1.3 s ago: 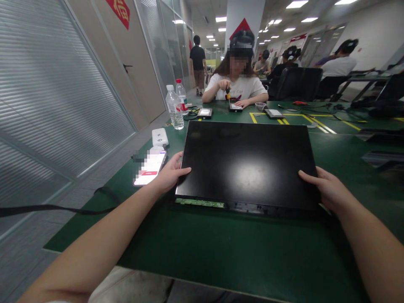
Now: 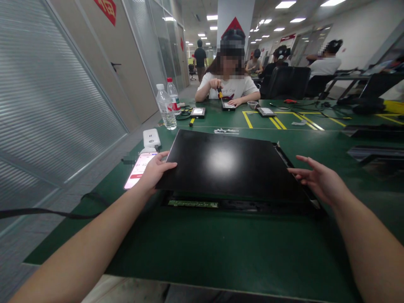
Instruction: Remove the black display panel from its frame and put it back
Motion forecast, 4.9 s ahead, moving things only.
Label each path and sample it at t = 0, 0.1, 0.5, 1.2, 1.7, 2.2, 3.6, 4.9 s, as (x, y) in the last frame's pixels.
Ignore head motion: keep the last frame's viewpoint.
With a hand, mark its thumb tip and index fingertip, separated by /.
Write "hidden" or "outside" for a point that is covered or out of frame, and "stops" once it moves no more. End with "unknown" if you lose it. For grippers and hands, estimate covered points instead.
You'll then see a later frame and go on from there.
left hand: (179, 166)/(174, 153) (180, 166)/(173, 154) (185, 169)/(178, 158) (183, 168)/(181, 158) (184, 170)/(182, 154) (185, 171)/(185, 155) stops
right hand: (302, 159)/(294, 157) (301, 159)/(294, 158) (304, 158)/(298, 159) (304, 160)/(298, 163) (301, 161)/(296, 163) (299, 162)/(296, 164) (299, 162)/(296, 165) (294, 164)/(292, 169)

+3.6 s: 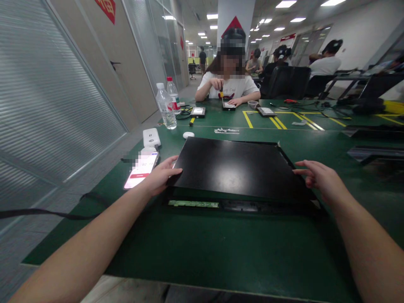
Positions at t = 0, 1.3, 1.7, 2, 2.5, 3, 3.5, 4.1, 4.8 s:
right hand: (299, 162)/(296, 165) (294, 164)/(292, 169) (291, 169)/(293, 172) (291, 170)/(293, 172) (293, 171)/(294, 172) stops

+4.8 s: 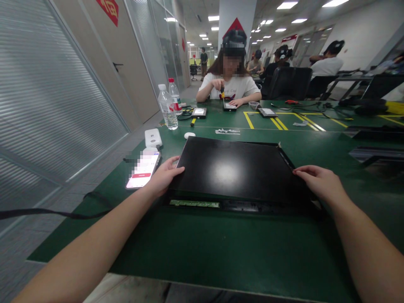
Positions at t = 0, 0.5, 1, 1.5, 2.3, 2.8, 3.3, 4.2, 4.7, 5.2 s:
left hand: (185, 170)/(184, 158) (187, 167)/(185, 156) (190, 175)/(185, 165) (190, 176)/(186, 166) (189, 176)/(186, 165) (190, 176)/(187, 166) stops

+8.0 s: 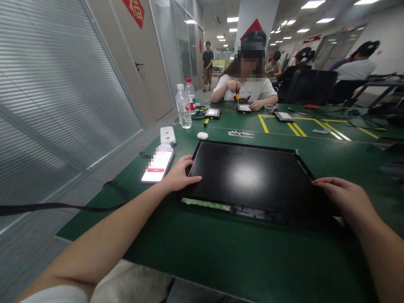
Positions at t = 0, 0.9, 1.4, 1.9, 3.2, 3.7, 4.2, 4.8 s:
left hand: (201, 178)/(196, 167) (202, 177)/(196, 165) (202, 178)/(197, 168) (202, 180)/(201, 168) (199, 195)/(209, 185) (193, 171)/(200, 165) (187, 171)/(200, 170) (187, 172)/(199, 171)

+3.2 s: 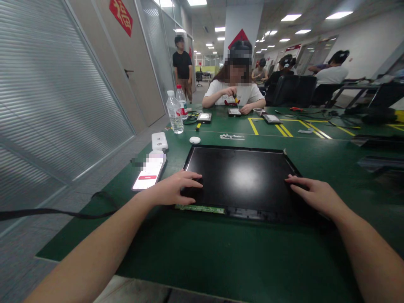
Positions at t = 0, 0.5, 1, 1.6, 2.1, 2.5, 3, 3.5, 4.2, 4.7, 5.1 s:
black display panel: (241, 179) (241, 179) (241, 179) (241, 179) (241, 179) (241, 179) (244, 174) (244, 173) stops
left hand: (193, 200)/(203, 189) (186, 176)/(193, 170) (180, 177)/(194, 175) (181, 178)/(193, 176) (182, 175)/(186, 165) (182, 175)/(188, 169) (186, 170)/(190, 161) (186, 167)/(186, 159) (191, 169)/(194, 160) (190, 172)/(195, 157) (186, 173)/(194, 155)
right hand: (289, 185)/(284, 182) (290, 185)/(285, 182) (292, 185)/(286, 182) (292, 184)/(286, 182) (306, 179)/(303, 178) (305, 183)/(303, 181) stops

